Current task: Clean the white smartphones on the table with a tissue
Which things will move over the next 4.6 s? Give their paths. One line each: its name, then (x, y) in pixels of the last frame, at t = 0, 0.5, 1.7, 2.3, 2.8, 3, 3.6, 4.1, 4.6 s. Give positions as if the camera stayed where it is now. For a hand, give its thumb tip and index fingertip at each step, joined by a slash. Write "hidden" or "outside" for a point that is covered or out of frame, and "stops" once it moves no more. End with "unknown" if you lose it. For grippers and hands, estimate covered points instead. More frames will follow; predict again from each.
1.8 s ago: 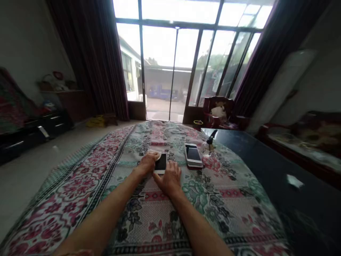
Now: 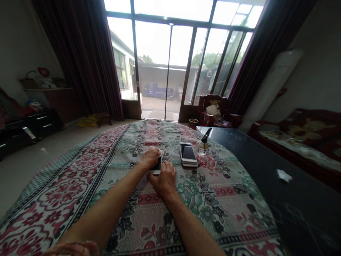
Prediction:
white tissue: (159, 152) (155, 167) (151, 168) (153, 153) (150, 166) (152, 161) (152, 162) (157, 149) (153, 166)
left hand: (157, 157)/(160, 159) (155, 176)/(159, 175) (149, 176)/(157, 172) (152, 159)/(157, 159) (147, 174)/(156, 168) (150, 169)/(157, 164) (152, 171)/(157, 166) (156, 154)/(160, 156) (153, 175)/(159, 173)
right hand: (150, 174)/(160, 164) (157, 174)/(159, 167) (161, 175)/(160, 164) (159, 172)/(160, 164) stops

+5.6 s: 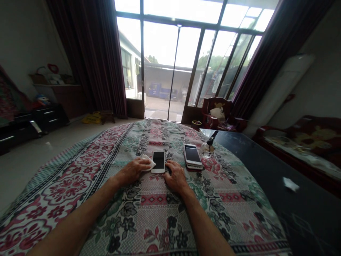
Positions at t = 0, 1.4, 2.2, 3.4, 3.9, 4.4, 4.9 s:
white tissue: (149, 163) (156, 163) (154, 159) hidden (155, 150) (157, 156) hidden
left hand: (145, 168)/(155, 169) (154, 172)/(160, 171) (149, 167)/(158, 162) unknown
right hand: (167, 172)/(163, 165) (168, 173)/(164, 165) (152, 172)/(166, 162) stops

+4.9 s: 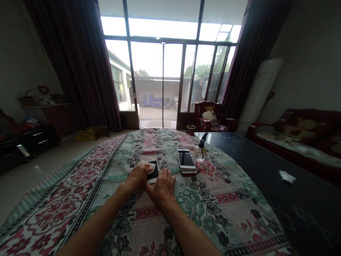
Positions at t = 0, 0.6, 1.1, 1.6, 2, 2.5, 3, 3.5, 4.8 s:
white smartphone: (153, 171) (153, 171) (153, 170) (152, 171) (152, 171) (152, 171) (149, 177) (149, 176) (154, 163)
white tissue: hidden hidden (151, 170) (147, 162) (145, 164) (139, 167) (137, 165) (135, 163) (145, 168)
right hand: (147, 181)/(160, 171) (147, 180)/(160, 171) (147, 181)/(160, 171) (146, 181)/(159, 172) (146, 181)/(160, 171) (153, 181)/(161, 163) (158, 186)/(153, 166) (152, 184)/(146, 169) (156, 171)/(149, 157)

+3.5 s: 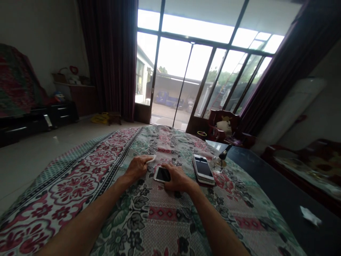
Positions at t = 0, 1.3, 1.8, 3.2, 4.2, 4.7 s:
white smartphone: (164, 175) (173, 164) (170, 168) (169, 175) (171, 179) (168, 180)
white tissue: (151, 159) (163, 167) (163, 157) (153, 158) (158, 165) (160, 169)
left hand: (146, 163)/(156, 158) (158, 169)/(168, 166) (159, 164)/(168, 160) (149, 162)/(157, 155) (156, 170)/(160, 170) (158, 173)/(160, 175)
right hand: (166, 185)/(161, 167) (174, 172)/(168, 156) (172, 176)/(163, 160) (164, 174)/(169, 167) (175, 195)/(175, 173) (172, 196)/(174, 173)

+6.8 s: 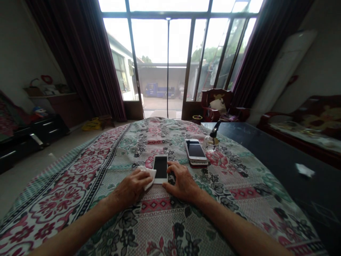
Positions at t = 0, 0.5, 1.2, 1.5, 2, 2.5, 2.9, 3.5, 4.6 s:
white smartphone: (160, 169) (160, 168) (158, 164) (158, 162) (157, 160) (157, 160) (158, 159) (157, 161) (156, 159)
white tissue: (150, 176) (151, 166) (150, 168) (150, 165) (149, 166) (152, 167) (157, 166) (149, 170) (157, 168)
left hand: (148, 182)/(155, 182) (149, 171)/(156, 170) (149, 174)/(153, 176) (149, 171)/(154, 171) (149, 173)/(152, 173) (151, 175)/(155, 177) (155, 174)/(159, 177) (145, 176)/(152, 178) (155, 175)/(163, 177)
right hand: (166, 183)/(167, 174) (165, 183)/(166, 174) (167, 177)/(164, 168) (166, 174)/(164, 166) (165, 172)/(162, 164) (166, 172)/(162, 163) (166, 172)/(161, 163) (169, 171)/(162, 163) (172, 169)/(162, 163)

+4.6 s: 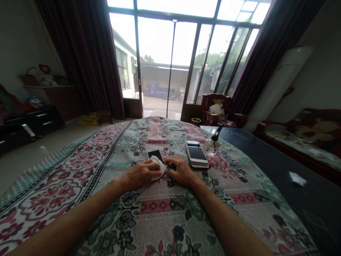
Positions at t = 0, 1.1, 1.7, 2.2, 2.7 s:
white smartphone: (157, 159) (159, 166) (159, 163) (158, 163) (158, 160)
white tissue: (158, 168) (163, 155) (159, 153) (159, 154) (158, 148)
left hand: (156, 175)/(163, 178) (160, 161)/(161, 164) (157, 158)/(160, 159) (157, 159)/(160, 160) (154, 151)/(157, 154)
right hand: (172, 171)/(162, 163) (167, 169)/(168, 171) (167, 169)/(168, 171) (166, 170)/(169, 172) (164, 170)/(166, 164)

